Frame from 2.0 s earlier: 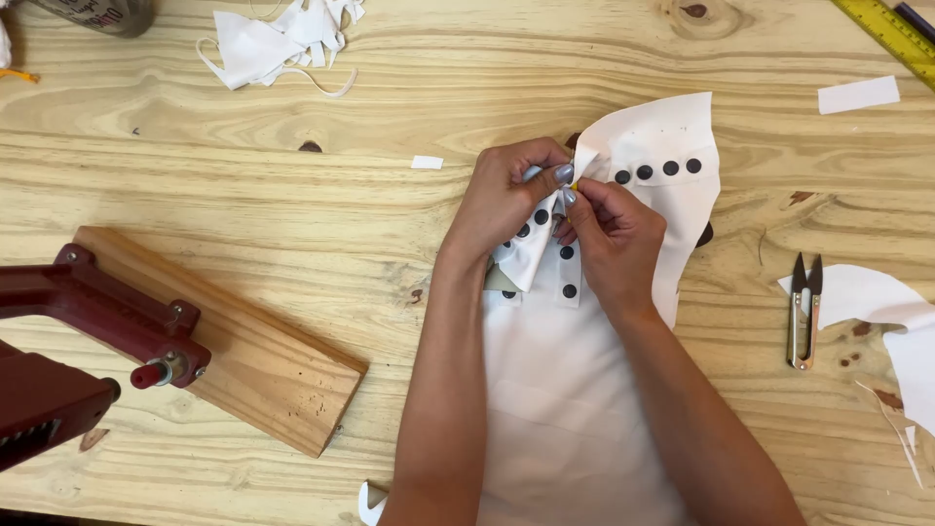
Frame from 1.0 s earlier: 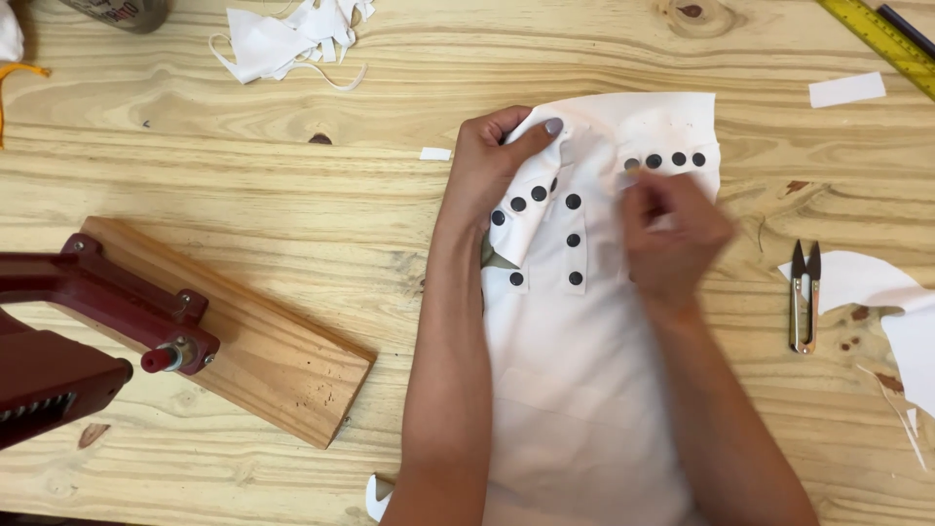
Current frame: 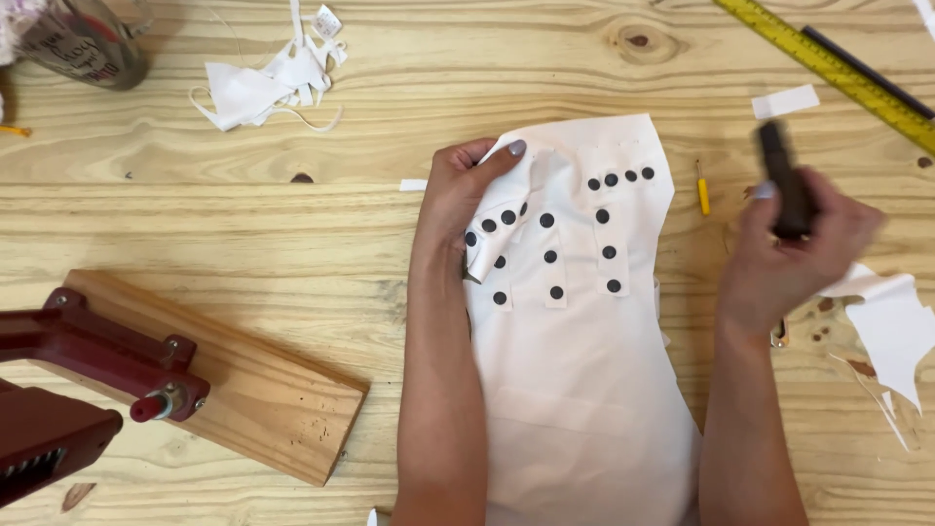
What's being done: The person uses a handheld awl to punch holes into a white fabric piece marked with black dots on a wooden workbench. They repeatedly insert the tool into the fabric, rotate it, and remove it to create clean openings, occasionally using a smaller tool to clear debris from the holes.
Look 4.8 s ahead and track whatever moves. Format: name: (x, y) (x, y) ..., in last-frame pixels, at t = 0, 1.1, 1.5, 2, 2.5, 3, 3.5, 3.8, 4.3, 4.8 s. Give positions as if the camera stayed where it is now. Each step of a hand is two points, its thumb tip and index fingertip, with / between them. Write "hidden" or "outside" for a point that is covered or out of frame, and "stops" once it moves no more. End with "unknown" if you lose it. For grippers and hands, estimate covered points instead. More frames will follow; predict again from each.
white fabric piece with black snaps: (570, 329) (560, 326) (555, 330) (556, 336) (559, 333) (555, 331) (555, 338) (559, 341) (560, 342) (553, 345)
awl with dark handle: (783, 183) (611, 224) (576, 226) (569, 220) (570, 213) (570, 213) (577, 239) (581, 239) (584, 258) (570, 247)
left hand: (523, 147)/(519, 168) (526, 149)/(521, 176) (539, 158)/(538, 156) (543, 155)/(553, 173) (556, 154)/(567, 172) (556, 155)/(566, 180) (556, 173)/(566, 178) (558, 175)/(570, 188) (558, 179)/(572, 192) (532, 169)/(540, 212)
right hand: (772, 189)/(804, 170) (601, 222)/(619, 209) (576, 234)/(577, 211) (575, 229)/(569, 185) (573, 226)/(570, 187) (570, 226)/(566, 187) (570, 233)/(568, 190) (576, 236)/(568, 193) (584, 237)/(566, 198) (554, 244)/(562, 205)

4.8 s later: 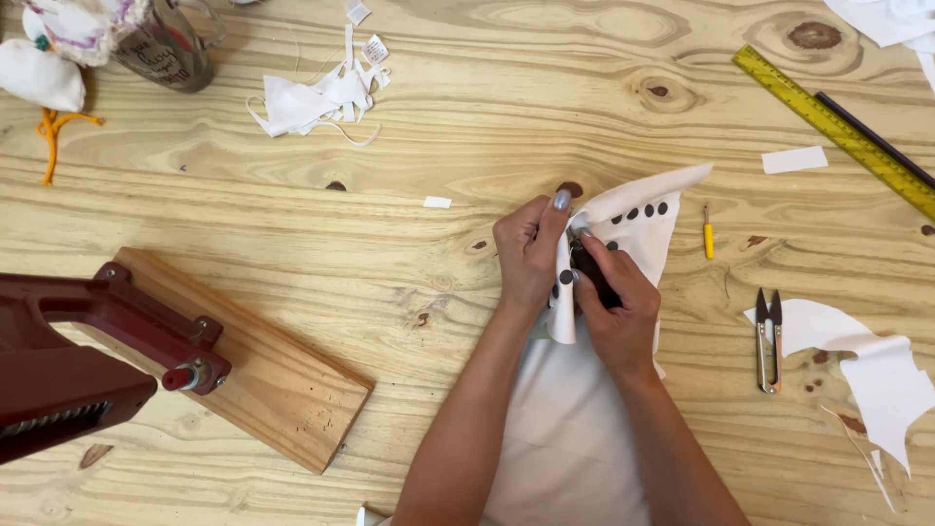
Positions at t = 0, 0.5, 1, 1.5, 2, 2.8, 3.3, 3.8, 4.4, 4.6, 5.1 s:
white fabric piece with black snaps: (567, 365) (570, 365) (565, 366) (565, 365) (561, 362) (557, 363) (555, 363) (558, 365) (560, 365) (550, 355) (555, 345)
awl with dark handle: (592, 273) (588, 291) (586, 290) (585, 288) (586, 265) (577, 267) (553, 293) (561, 289) (572, 284) (589, 273) (715, 237)
left hand: (562, 197)/(566, 237) (580, 207)/(588, 217) (576, 208)/(584, 223) (575, 208)/(578, 233) (575, 200)/(579, 197) (567, 198)/(575, 209) (576, 203)/(586, 217) (570, 205)/(579, 223) (595, 207)/(599, 203) (544, 234)/(543, 208) (494, 179)/(463, 152)
right hand: (576, 269)/(587, 233) (593, 261)/(592, 227) (591, 262)/(589, 228) (588, 260)/(586, 226) (574, 264)/(582, 230) (580, 261)/(580, 228) (580, 258)/(574, 226) (577, 257)/(569, 227) (585, 250)/(577, 218) (587, 247)/(573, 218) (722, 243)/(746, 189)

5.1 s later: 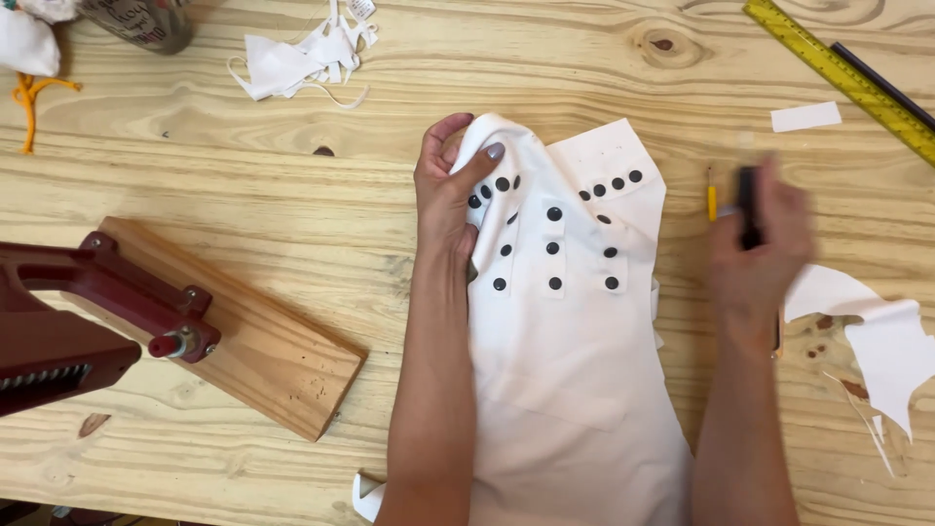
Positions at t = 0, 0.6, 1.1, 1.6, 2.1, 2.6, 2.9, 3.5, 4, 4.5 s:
white fabric piece with black snaps: (564, 324) (567, 328) (572, 326) (566, 324) (562, 327) (558, 326) (553, 331) (546, 336) stops
small yellow seam ripper: (711, 199) (717, 192) (722, 187) (627, 218) (604, 219) (596, 214) (578, 219) hidden hidden hidden
awl with dark handle: (748, 205) (779, 193) stops
left hand: (500, 150)/(467, 122) (492, 147)/(480, 144) (527, 158)/(530, 151) (548, 160)/(558, 160) (546, 162)/(558, 163) (512, 158)/(560, 161) (570, 189)/(560, 171) (586, 217)/(582, 204) (587, 223)/(579, 224) (589, 222)/(581, 231)
right hand: (743, 216)/(772, 156) (722, 186)/(739, 169) (728, 197)/(722, 186) (623, 225)/(623, 212) (610, 236)/(602, 217) (600, 226)/(586, 215) (584, 231)/(569, 225) (583, 232)/(568, 231) (581, 239)/(571, 240) (584, 240)/(573, 237)

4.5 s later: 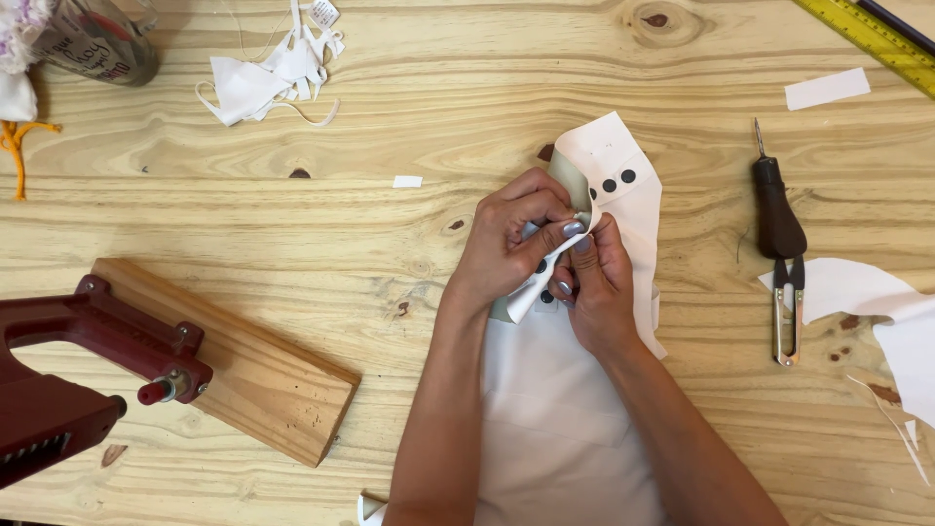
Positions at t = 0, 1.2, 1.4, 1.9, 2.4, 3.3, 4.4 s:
white fabric piece with black snaps: (544, 343) (549, 337) (552, 330) (563, 334) (543, 337) (534, 342) (557, 354)
small yellow seam ripper: hidden hidden (627, 236) (674, 229) stops
awl with dark handle: (776, 205) (776, 205) (776, 205) (766, 204) (555, 304) (546, 316) (540, 364)
left hand: (581, 220)/(573, 230) (544, 199)/(542, 187) (496, 167)/(494, 176) (488, 159)/(486, 147) (502, 185)/(498, 164) (491, 182)/(499, 179) (532, 172)/(549, 164)
right hand: (582, 234)/(571, 231) (578, 219)/(569, 215) (621, 211)/(618, 202) (752, 201)/(792, 188) (583, 261)/(600, 240) (587, 259)/(596, 231) (577, 248)/(567, 206)

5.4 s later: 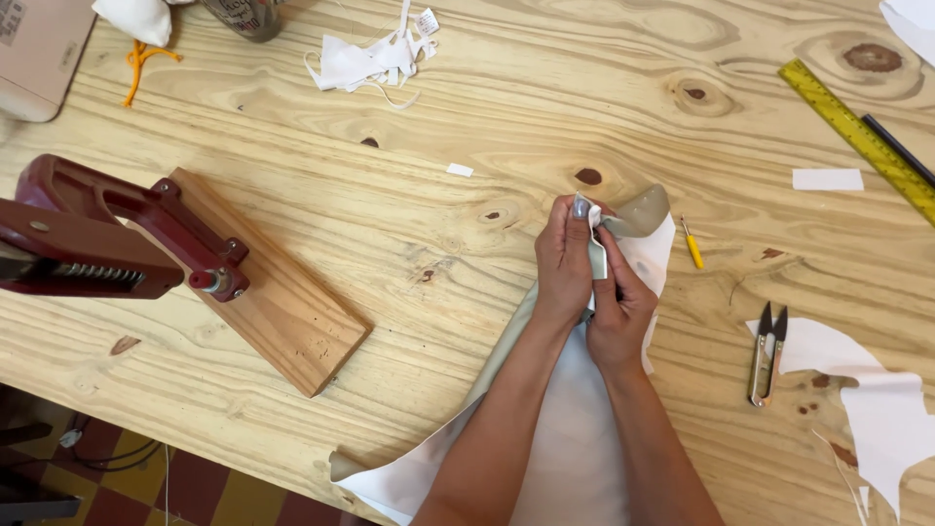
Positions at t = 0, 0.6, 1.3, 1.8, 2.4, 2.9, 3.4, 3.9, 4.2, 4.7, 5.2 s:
white fabric piece with black snaps: (576, 365) (564, 355) (562, 360) (558, 357) (567, 356) (569, 355) (579, 348) (591, 351) (587, 349) (585, 346) (563, 346)
small yellow seam ripper: (692, 247) (692, 247) (692, 247) (692, 247) (692, 247) (692, 247) (692, 247) (692, 247) (698, 262) (734, 276) (625, 230)
awl with dark handle: hidden (596, 266) (587, 284) (587, 283) (593, 271) (609, 261) (688, 271) (775, 262) (787, 261) stops
left hand: (570, 204)/(599, 214) (573, 216)/(590, 201) (568, 195)/(596, 222) (573, 203)/(588, 234) (584, 197)/(613, 211) (537, 196)/(533, 185) (500, 192)/(494, 184) (501, 183)/(531, 175) (518, 188)/(520, 172) (525, 189)/(534, 177) (565, 201)/(575, 213)
right hand: (603, 261)/(604, 228) (583, 260)/(596, 231) (587, 264)/(588, 240) (585, 272)/(578, 259) (590, 259)/(592, 238) (597, 262)/(605, 228) (673, 268)/(680, 235) (751, 287)/(760, 243) (691, 269)/(689, 246) (738, 263)/(734, 243) (618, 256)/(606, 228)

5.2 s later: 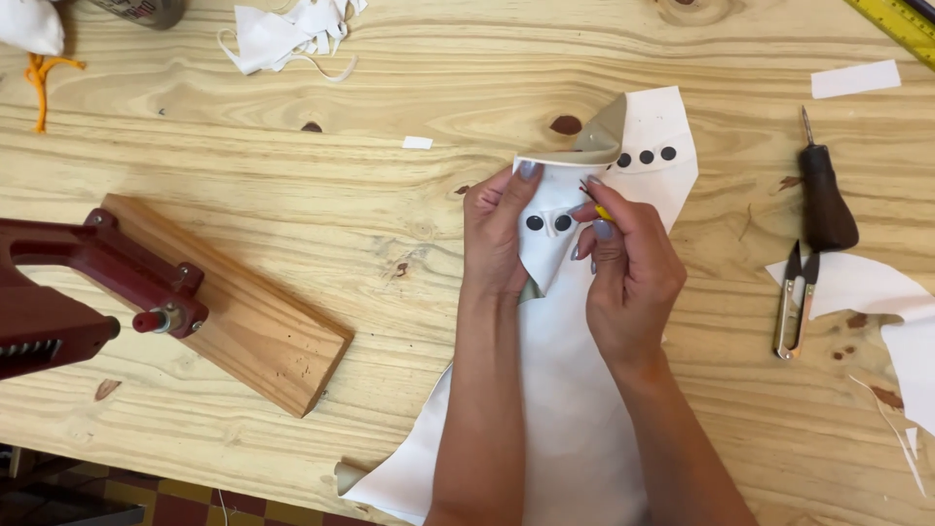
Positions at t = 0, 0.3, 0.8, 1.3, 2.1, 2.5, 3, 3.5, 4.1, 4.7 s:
small yellow seam ripper: (600, 209) (582, 198) (571, 205) (577, 207) hidden hidden hidden hidden hidden hidden
left hand: (542, 160)/(557, 171) (527, 151)/(549, 160) (524, 156)/(549, 163) (522, 159)/(550, 164) (604, 189)/(605, 175) (618, 203)/(625, 195) (608, 196)/(617, 196) (602, 204)/(615, 190) (548, 216)/(559, 169) (547, 188)/(567, 180)
right hand: (611, 216)/(593, 185) (615, 217)/(603, 185) (611, 217)/(599, 185) (611, 215)/(595, 184) (595, 207)/(586, 195) (605, 218)/(589, 209) (603, 207)/(584, 209) (605, 211)/(590, 199) (589, 199)/(593, 182) (591, 204)/(578, 190)

